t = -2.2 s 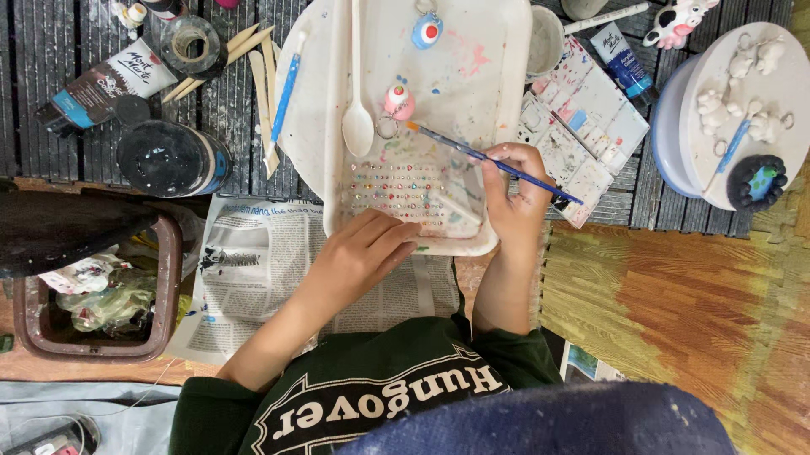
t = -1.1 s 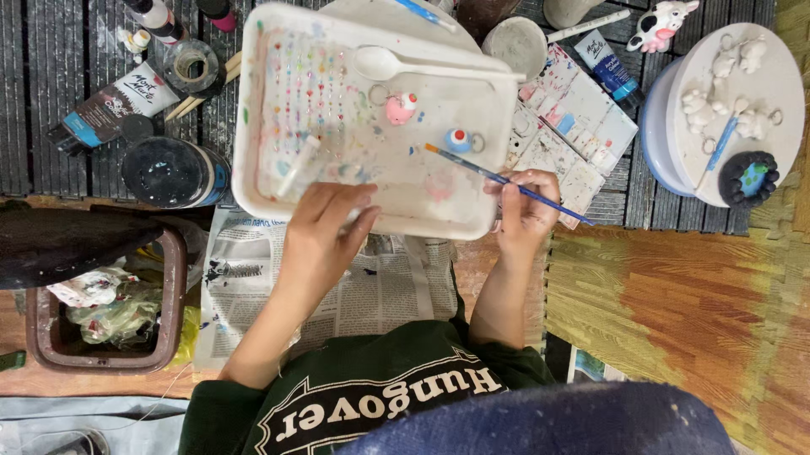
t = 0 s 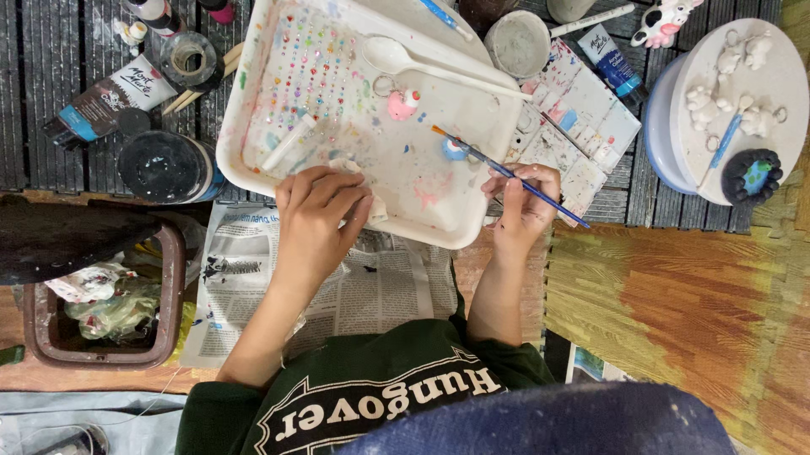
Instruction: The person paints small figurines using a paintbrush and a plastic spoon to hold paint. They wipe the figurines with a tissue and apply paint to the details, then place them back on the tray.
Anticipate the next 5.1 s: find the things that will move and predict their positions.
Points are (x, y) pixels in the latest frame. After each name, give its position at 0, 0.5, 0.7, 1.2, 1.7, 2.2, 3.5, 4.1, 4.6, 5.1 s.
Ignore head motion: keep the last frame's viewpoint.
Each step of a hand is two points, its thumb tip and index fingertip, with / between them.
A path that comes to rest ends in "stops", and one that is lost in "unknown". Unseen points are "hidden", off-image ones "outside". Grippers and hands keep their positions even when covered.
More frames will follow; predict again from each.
white plastic tray: (372, 114) (372, 114) (372, 114) (372, 114) (372, 114) (372, 114) (372, 114) (372, 114) (371, 113) (388, 127)
blue paintbrush: (510, 176) (508, 172) (506, 169) (501, 165) (489, 166) (507, 161) (497, 128) (447, 194) (478, 197) (486, 172)
blue keychain figurine: (454, 148) (454, 148) (454, 148) (454, 148) (454, 148) (454, 148) (445, 157) (409, 55) stops
crumpled white tissue: (361, 186) (360, 186) (360, 186) (360, 185) (361, 186) (360, 185) (359, 183) (358, 184) (358, 187) (442, 156)
left hand: (367, 204)/(362, 194) (366, 205)/(362, 194) (366, 204)/(362, 194) (366, 203)/(362, 193) (366, 203)/(362, 194) (365, 202)/(363, 194) (366, 202)/(362, 194) (365, 201)/(360, 194) (368, 208)/(363, 195) (404, 243)/(398, 202)
right hand: (515, 176)/(522, 175) (511, 173)/(519, 172) (507, 172)/(517, 169) (505, 170)/(505, 161) (491, 169)/(487, 158) (518, 172)/(513, 159) (453, 162)/(485, 155) (456, 202)/(461, 198) (485, 198)/(484, 195) (497, 195)/(488, 184)

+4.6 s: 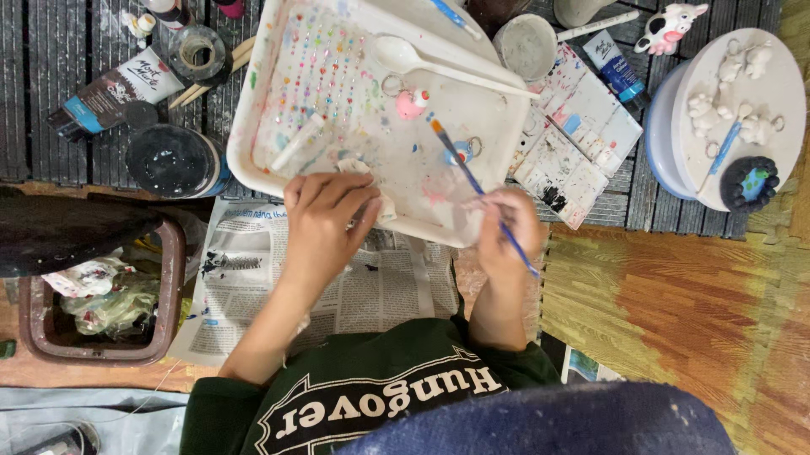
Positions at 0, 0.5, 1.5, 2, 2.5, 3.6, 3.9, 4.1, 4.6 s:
white plastic tray: (381, 111) (396, 126) (407, 121) (406, 122) (404, 125) (406, 127) (401, 128) (393, 129) (373, 122)
blue paintbrush: (485, 197) (493, 173) (487, 161) (488, 156) (490, 155) (496, 166) (504, 175) (494, 185) (518, 207)
pink keychain figurine: (411, 104) (411, 104) (387, 107) (380, 99) (404, 99) (379, 90) (415, 110) (416, 113) (414, 121)
crumpled white tissue: (367, 185) (411, 187) stops
left hand: (375, 206)/(370, 193) (411, 242)/(406, 200) (366, 126)/(363, 120) (416, 98)/(409, 69) (407, 83)/(410, 48) (418, 83)/(419, 69) (420, 107)/(416, 85) (416, 108)/(414, 87) (389, 121)/(386, 103)
right hand: (491, 199)/(490, 195) (503, 196)/(495, 185) (488, 189)/(487, 166) (489, 181)/(487, 161) (491, 177)/(489, 160) (500, 182)/(495, 164) (506, 197)/(499, 183) (502, 211)/(495, 197) (530, 223)/(516, 209)

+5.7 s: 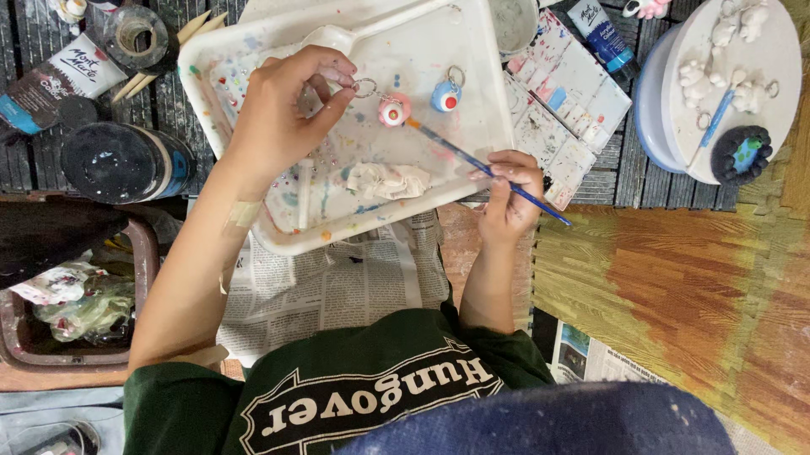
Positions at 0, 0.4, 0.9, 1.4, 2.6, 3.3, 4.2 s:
blue paintbrush: (489, 172) (610, 174) (610, 182) (602, 187) (588, 199) (456, 176) (467, 177)
pink keychain figurine: (394, 110) (398, 109) (404, 107) (396, 92) (394, 97) stops
left hand: (349, 92)/(346, 70) (351, 93)/(350, 73) (352, 97)/(351, 76) (360, 117)/(352, 100) (368, 107)/(363, 86) (373, 106)/(371, 82) (379, 114)/(373, 91)
right hand: (503, 177)/(504, 173) (618, 188)/(617, 186) (634, 196)/(624, 191) (620, 187)/(609, 187) (605, 203)/(598, 204) (459, 176)/(461, 176) (470, 180)/(470, 178)

